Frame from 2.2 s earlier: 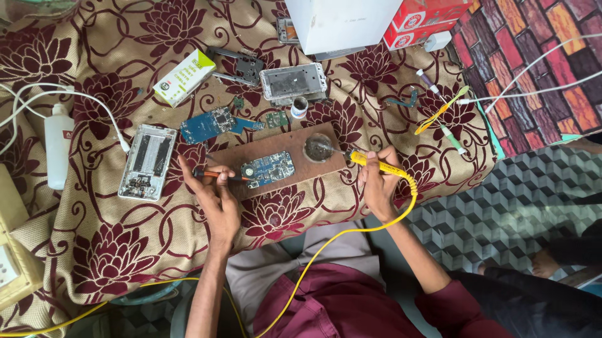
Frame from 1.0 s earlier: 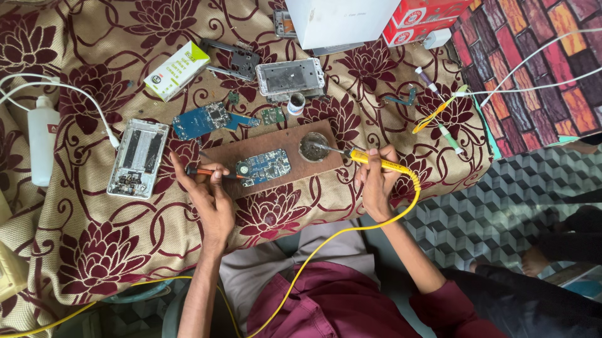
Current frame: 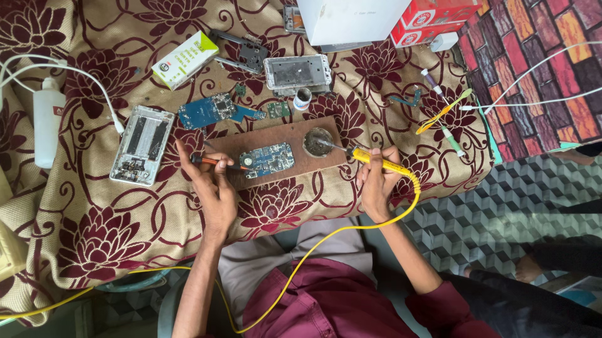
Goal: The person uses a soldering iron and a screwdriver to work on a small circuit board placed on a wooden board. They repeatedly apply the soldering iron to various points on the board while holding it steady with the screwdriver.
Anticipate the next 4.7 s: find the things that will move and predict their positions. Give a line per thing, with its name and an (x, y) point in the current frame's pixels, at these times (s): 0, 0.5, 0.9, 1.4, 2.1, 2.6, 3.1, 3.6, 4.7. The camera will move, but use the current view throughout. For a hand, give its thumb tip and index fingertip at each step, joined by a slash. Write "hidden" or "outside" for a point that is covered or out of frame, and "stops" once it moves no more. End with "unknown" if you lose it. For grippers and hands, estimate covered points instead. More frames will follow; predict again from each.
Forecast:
right hand: (375, 151)/(374, 163) (369, 153)/(372, 164) (365, 154)/(372, 167) (362, 157)/(368, 168) (362, 153)/(368, 165) (362, 156)/(370, 168) (368, 153)/(374, 166) (366, 153)/(375, 166) (372, 153)/(371, 152)

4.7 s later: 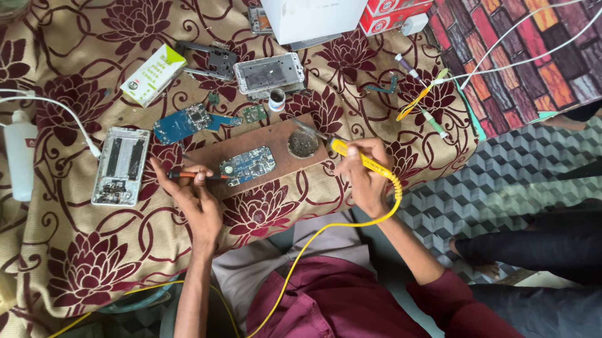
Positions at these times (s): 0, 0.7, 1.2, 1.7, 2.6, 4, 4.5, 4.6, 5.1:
yellow soldering iron: (346, 150) (330, 158) (331, 161) (327, 164) (300, 155) (309, 151) (303, 154) (301, 162) (309, 154)
right hand: (350, 148)/(349, 147) (342, 150)/(328, 155) (345, 154)/(331, 158) (338, 157)/(329, 161) (294, 147)/(305, 161) (306, 135)/(314, 154) (294, 137)/(311, 157) (295, 144)/(308, 164) (307, 137)/(317, 158)

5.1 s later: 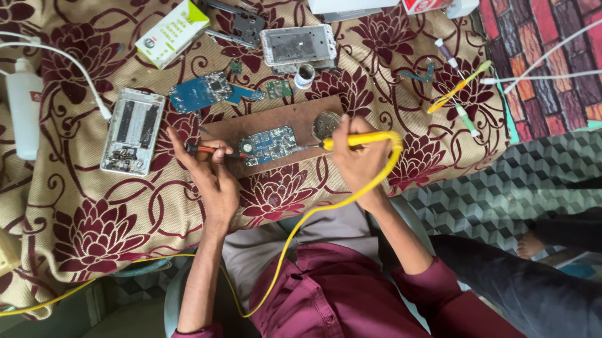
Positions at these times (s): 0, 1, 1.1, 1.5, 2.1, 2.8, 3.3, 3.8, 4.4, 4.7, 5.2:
yellow soldering iron: (339, 142) (390, 99) (385, 94) (364, 80) (334, 64) (336, 66) (389, 111) (350, 148) (339, 150) stops
right hand: (338, 123)/(346, 147) (396, 97)/(395, 97) (390, 90)/(392, 89) (369, 75)/(368, 81) (328, 53)/(337, 58) (333, 57)/(338, 65) (402, 97)/(389, 112) (358, 146)/(349, 142) (342, 155)/(339, 145) (344, 150)/(340, 141) (348, 144)/(340, 140)

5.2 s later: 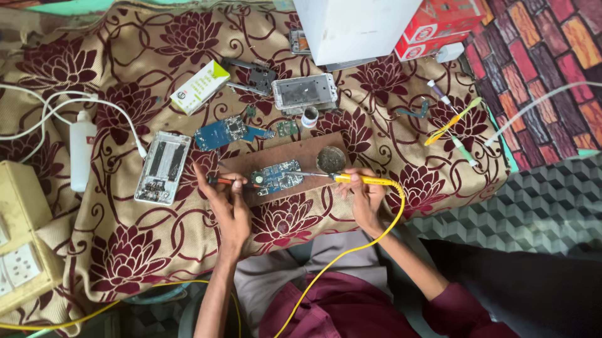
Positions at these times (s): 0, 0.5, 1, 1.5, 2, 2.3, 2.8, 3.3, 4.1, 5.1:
yellow soldering iron: (347, 178) (348, 180) (349, 177) (349, 180) (349, 179) (344, 176) (351, 174) (348, 177) (310, 153) (285, 132)
right hand: (353, 177)/(347, 174) (354, 175)/(347, 173) (354, 175)/(346, 173) (357, 176)/(350, 175) (355, 176)/(348, 172) (350, 172)/(345, 171) (358, 171)/(351, 170) (355, 174)/(350, 174) (302, 152)/(313, 157) (271, 136)/(289, 139)

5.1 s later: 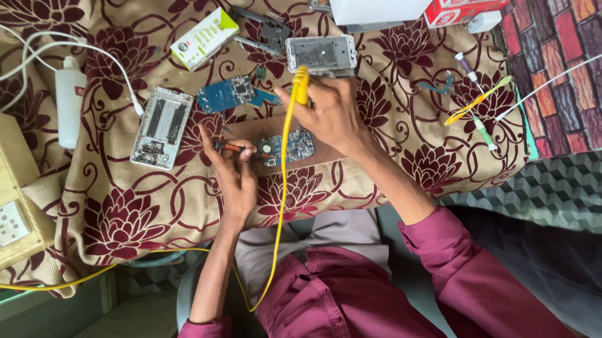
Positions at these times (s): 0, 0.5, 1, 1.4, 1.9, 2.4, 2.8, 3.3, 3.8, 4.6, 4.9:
yellow soldering iron: (298, 96) (324, 104) (336, 114) (340, 117) (319, 100) (341, 110) (340, 121) (392, 125) (421, 138) (402, 147) (404, 147)
right hand: (282, 99)/(303, 104) (302, 114)/(322, 119) (323, 120)/(331, 118) (329, 110)/(344, 126) (296, 97)/(313, 102) (328, 105)/(341, 115) (331, 111)/(345, 130) (400, 109)/(396, 128) (430, 129)/(418, 135) (402, 142)/(401, 143) (402, 143)/(400, 144)

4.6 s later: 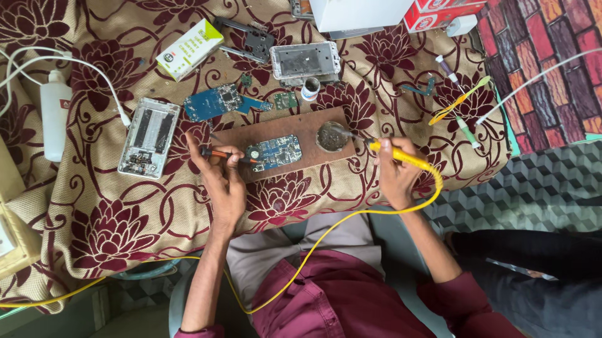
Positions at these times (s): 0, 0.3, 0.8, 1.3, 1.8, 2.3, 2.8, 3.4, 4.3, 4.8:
yellow soldering iron: (384, 148) (386, 148) (381, 152) (381, 151) (388, 144) (386, 148) (384, 149) (383, 149) (364, 161) (360, 164)
right hand: (384, 144)/(383, 144) (384, 144)/(382, 145) (383, 145)/(383, 147) (384, 142)/(378, 147) (395, 133)/(386, 146) (388, 139)/(388, 150) (388, 138)/(386, 146) (387, 138)/(386, 146) (370, 152)/(360, 157) (364, 156)/(356, 161)

